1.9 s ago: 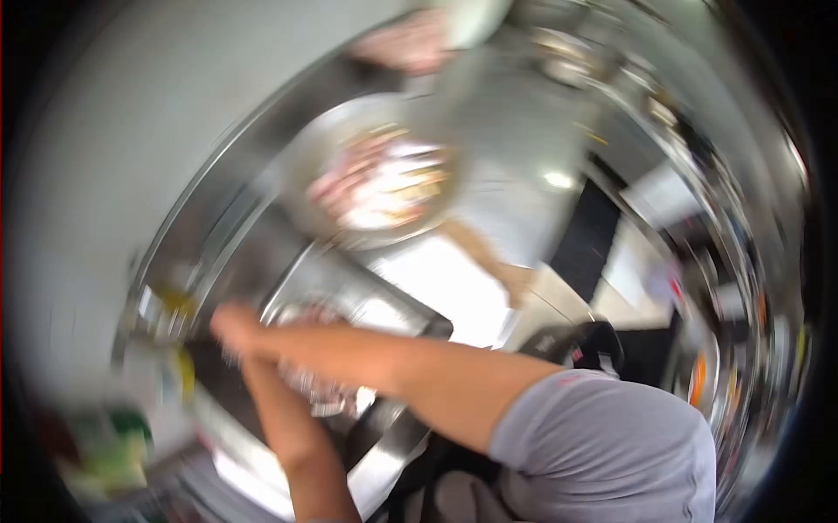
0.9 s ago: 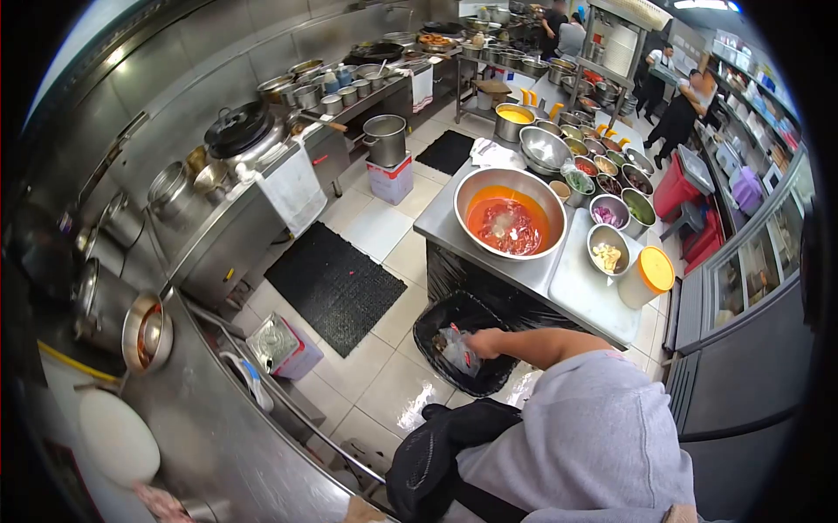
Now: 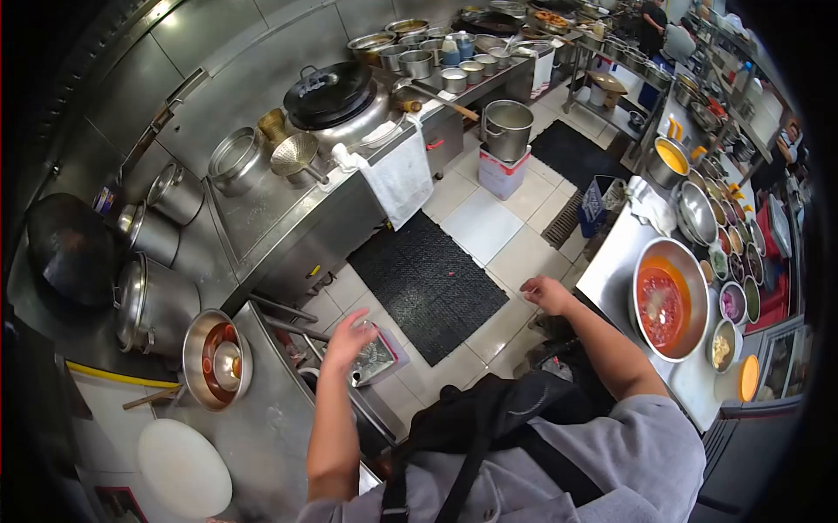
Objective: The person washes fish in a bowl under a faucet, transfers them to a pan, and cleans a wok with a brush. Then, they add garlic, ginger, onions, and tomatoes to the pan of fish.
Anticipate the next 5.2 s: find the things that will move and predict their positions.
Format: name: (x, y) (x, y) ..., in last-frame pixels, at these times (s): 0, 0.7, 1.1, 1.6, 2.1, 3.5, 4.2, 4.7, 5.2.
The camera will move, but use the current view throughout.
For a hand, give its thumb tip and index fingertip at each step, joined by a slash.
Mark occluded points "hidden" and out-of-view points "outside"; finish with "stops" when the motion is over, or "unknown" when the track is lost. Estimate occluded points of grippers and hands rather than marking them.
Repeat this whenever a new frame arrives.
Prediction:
large white towel: (398, 178) (398, 167) (406, 168) (406, 175) (406, 162) hidden hidden hidden hidden
small beige cup: (707, 271) (707, 271) hidden hidden hidden (704, 251) (691, 81) (653, 26) (644, 18)
left hand: (375, 332)/(368, 310) (396, 185)/(391, 186) (395, 185)/(402, 184) (415, 181)/(422, 182) (414, 175)/(420, 178) (486, 141)/(485, 142) (577, 67)/(579, 68) (567, 53)/(562, 52) (572, 43)/(566, 43)
right hand: (527, 294)/(524, 287) (447, 216)/(441, 207) (404, 188)/(407, 185) (418, 163)/(416, 165) (410, 151)/(415, 157) (700, 262)/(711, 272) (695, 101)/(707, 99) (654, 35)/(659, 31) (645, 22)/(649, 21)

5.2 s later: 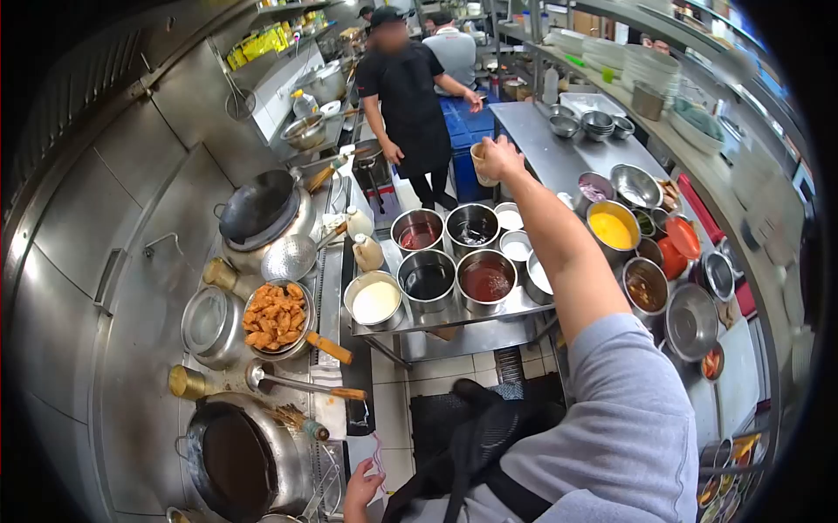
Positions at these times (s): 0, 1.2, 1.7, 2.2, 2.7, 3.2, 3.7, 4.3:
small beige cup: (484, 163) (421, 95) (421, 95) hidden hidden hidden hidden hidden
left hand: (384, 473)/(368, 457) (393, 463)/(385, 459) (411, 511)/(408, 512) outside outside outside outside outside
right hand: (480, 164)/(486, 141) (438, 156)/(436, 131) (373, 247)/(352, 232) (309, 382)/(283, 380) (272, 455)/(256, 464) (268, 516)/outside outside unknown

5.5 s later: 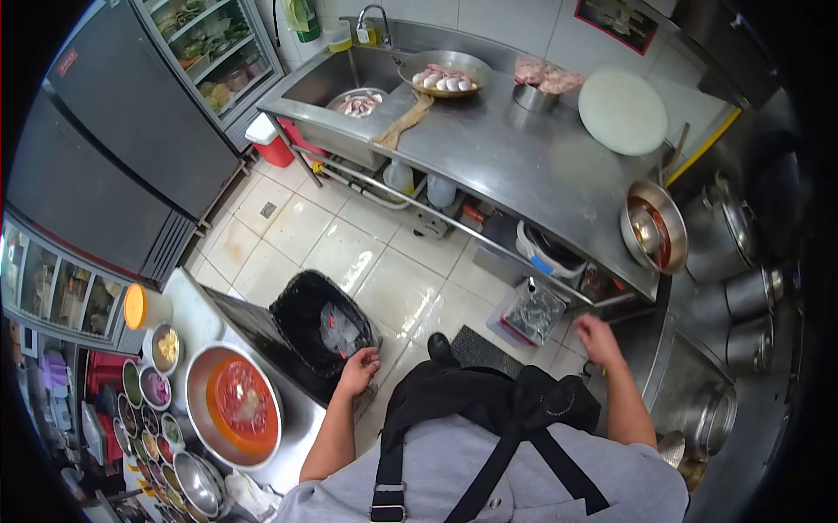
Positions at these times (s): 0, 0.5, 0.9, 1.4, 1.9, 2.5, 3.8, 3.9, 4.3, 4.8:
left hand: (377, 359)/(376, 347) (358, 145)/(358, 137) (344, 92)/(347, 88) (342, 108)/(336, 103) (355, 110)/(352, 116) (349, 94)/(354, 97) (319, 135)/(320, 135) (318, 131)/(320, 132) (324, 102)/(327, 104) (374, 104)/(377, 98)
right hand: (582, 329)/(579, 320) (538, 195)/(535, 185) (439, 69)/(437, 66) (361, 83)/(366, 83) (364, 103)/(377, 112) (356, 91)/(367, 100) (343, 116)/(344, 117) (343, 116)/(343, 117) (357, 106)/(356, 105) (357, 115)/(365, 116)

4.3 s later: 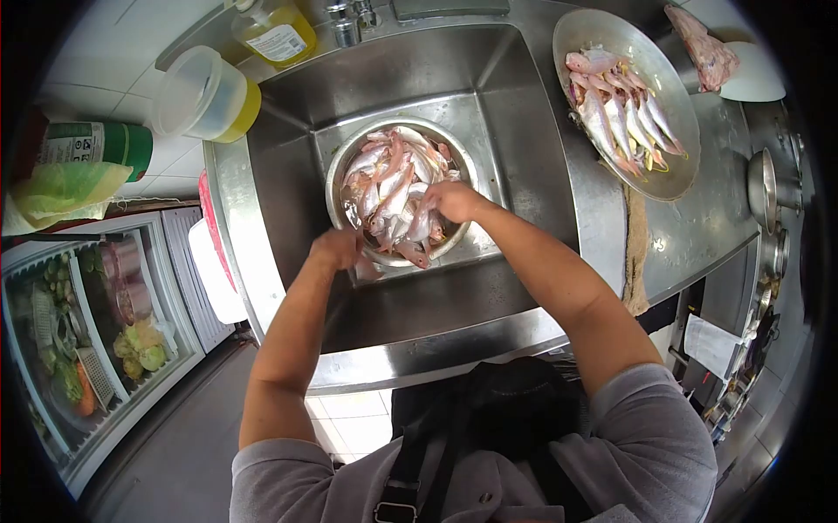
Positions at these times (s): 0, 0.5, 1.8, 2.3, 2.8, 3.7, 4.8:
pink and silver fish: hidden hidden (432, 187) (555, 186) (649, 132) (678, 126) hidden
pink and silver fish: hidden hidden (392, 182) (379, 176) (588, 130) (670, 98) hidden
left hand: (357, 251)/(358, 244) (412, 154)/(399, 135) (406, 199)/(392, 172) (405, 181)/(390, 167) (615, 101)/(597, 89) (687, 75)/(672, 65) (620, 134)/(606, 76)
right hand: (435, 206)/(420, 201) (427, 208)/(428, 192) (430, 197)/(435, 179) (569, 199)/(557, 166) (661, 129)/(653, 102) (689, 72)/(666, 51) (634, 99)/(628, 71)

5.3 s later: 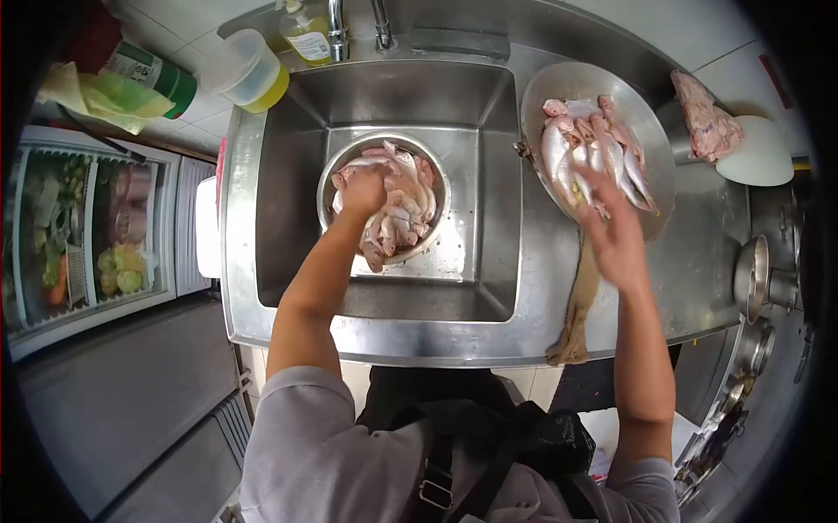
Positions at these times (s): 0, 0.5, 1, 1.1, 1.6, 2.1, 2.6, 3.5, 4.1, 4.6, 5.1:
pink and silver fish: hidden hidden (355, 151) (355, 144) (354, 112) (332, 129) (346, 144) (359, 151) (317, 188) (342, 250) (588, 138)
pink and silver fish: hidden hidden hidden hidden hidden (355, 129) (372, 132) (413, 138) (399, 143) (413, 203) (714, 142)
left hand: (384, 176)/(385, 161) (373, 191)/(372, 170) (359, 165)/(360, 149) (362, 151)/(363, 139) (361, 113)/(375, 115) (335, 128)/(347, 120) (354, 140)/(356, 138) (364, 147)/(347, 123) (295, 142)/(295, 132) (358, 209)/(360, 201) (630, 82)/(617, 69)
right hand: (583, 207)/(578, 165) (449, 272)/(438, 248) (417, 217)/(411, 199) (402, 190)/(401, 163) (334, 104)/(331, 73) (365, 148)/(375, 135) (345, 135)/(348, 133) (406, 134)/(417, 115) (383, 152)/(399, 136) (414, 205)/(410, 188) (706, 129)/(712, 102)

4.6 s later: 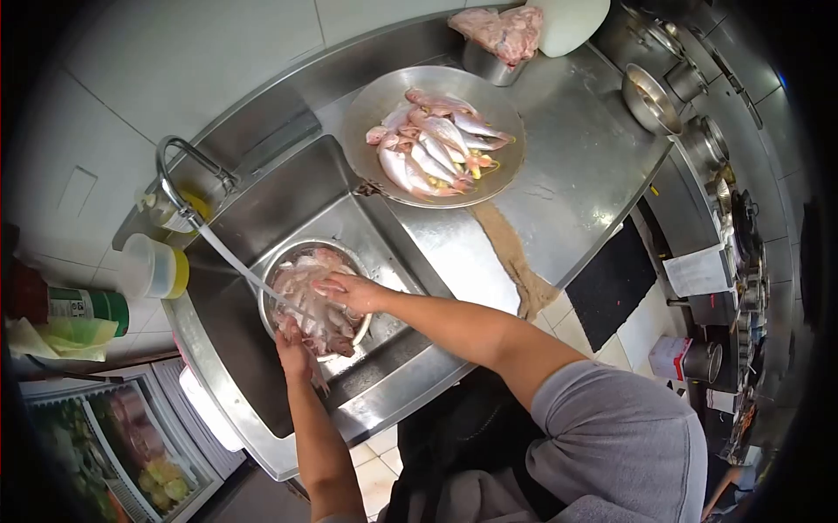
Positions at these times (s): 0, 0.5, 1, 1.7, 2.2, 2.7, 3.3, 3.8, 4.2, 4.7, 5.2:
pink and silver fish: (309, 358) (387, 145) (402, 151) (397, 166) stops
pink and silver fish: (327, 288) (479, 50) (454, 117) (431, 130) stops
small pink fish: hidden hidden hidden hidden hidden (336, 308) (328, 299) (334, 283) (342, 276) (341, 256) (355, 283)
left hand: (294, 320)/(293, 313) (371, 83)/(364, 79) (434, 136)/(402, 117) (325, 327)/(299, 300) (328, 299)/(299, 303) (309, 287)/(317, 285) (301, 282)/(312, 275) (311, 294)/(306, 289) (357, 297)/(335, 283) (326, 288)/(331, 287) (320, 303)/(309, 297)
right hand: (327, 289)/(317, 278) (460, 49)/(454, 23) (431, 120)/(426, 103) (375, 255)/(360, 234) (335, 300)/(333, 290) (334, 304)/(334, 285) (313, 293)/(323, 276) (335, 273)/(340, 264) (352, 275)/(356, 261) (336, 259)/(347, 248) (341, 263)/(341, 250)

